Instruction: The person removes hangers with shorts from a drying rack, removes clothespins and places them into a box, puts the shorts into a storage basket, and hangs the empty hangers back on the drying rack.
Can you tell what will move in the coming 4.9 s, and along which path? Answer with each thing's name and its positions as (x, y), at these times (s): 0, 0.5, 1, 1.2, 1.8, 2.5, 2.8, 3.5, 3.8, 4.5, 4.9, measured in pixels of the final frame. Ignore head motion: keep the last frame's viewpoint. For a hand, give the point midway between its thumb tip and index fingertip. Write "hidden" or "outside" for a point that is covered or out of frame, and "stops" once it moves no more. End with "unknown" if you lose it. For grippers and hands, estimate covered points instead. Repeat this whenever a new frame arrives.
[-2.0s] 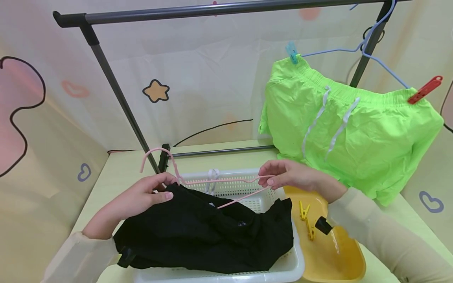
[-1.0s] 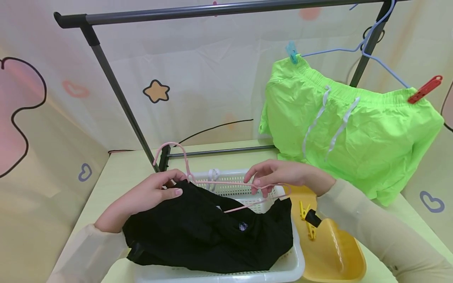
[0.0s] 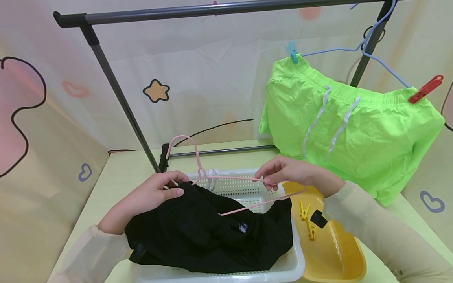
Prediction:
pink wire hanger: (207, 186) (219, 181) (235, 172) (239, 170) (254, 152) (273, 97) (280, 77) (286, 63) (286, 68) (288, 74) (291, 74)
left hand: (192, 184) (188, 186) (183, 186) (181, 186) (176, 185) (174, 190) (174, 192) (169, 196) (166, 197) (177, 199) (183, 210)
right hand: (260, 180) (275, 175) (290, 168) (295, 164) (315, 148) (324, 116) (325, 104) (323, 95) (321, 98) (320, 105) (319, 110)

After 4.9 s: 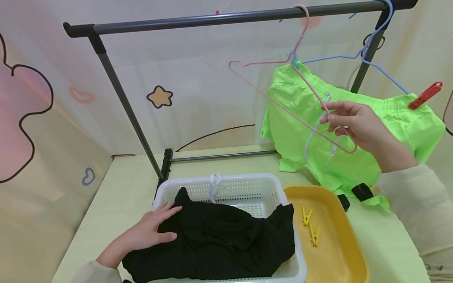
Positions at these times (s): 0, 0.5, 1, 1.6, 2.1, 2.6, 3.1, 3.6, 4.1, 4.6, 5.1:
black garment: (209, 240) (214, 242) (216, 242) stops
left hand: (186, 214) (196, 226) unknown
right hand: (319, 116) (321, 123) (324, 133) (317, 144) (291, 173) (275, 191) (260, 218) (253, 244) (251, 255) (248, 235) (233, 191)

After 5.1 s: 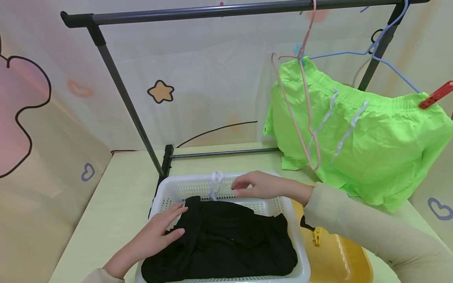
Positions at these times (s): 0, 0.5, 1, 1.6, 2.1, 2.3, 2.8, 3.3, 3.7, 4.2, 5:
white drawstring: (216, 184) (216, 184) (216, 184) (216, 184) (219, 180) (220, 179) (229, 182) (230, 199) (231, 202) stops
right hand: (235, 189) (227, 165) (220, 163) (214, 168) (220, 155) (223, 151) (226, 162) (232, 188) (244, 194) (254, 188) (287, 176)

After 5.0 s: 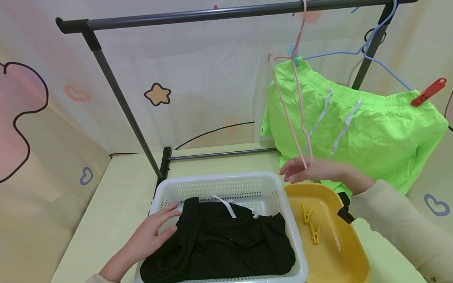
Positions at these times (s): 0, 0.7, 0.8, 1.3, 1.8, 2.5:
right hand: (284, 176) (303, 149) (305, 145) (317, 125) (331, 105) (364, 63)

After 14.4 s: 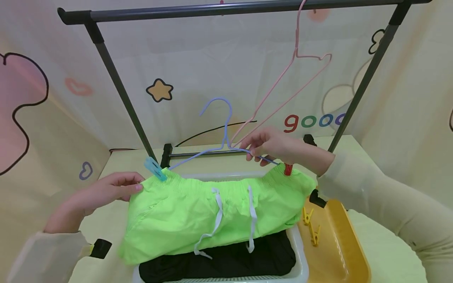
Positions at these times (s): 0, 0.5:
blue wire hanger: (226, 149) (227, 160)
light blue clothespin: (156, 169) (161, 181)
red clothespin: (288, 169) (289, 179)
left hand: (153, 186) (162, 193)
right hand: (247, 151) (248, 161)

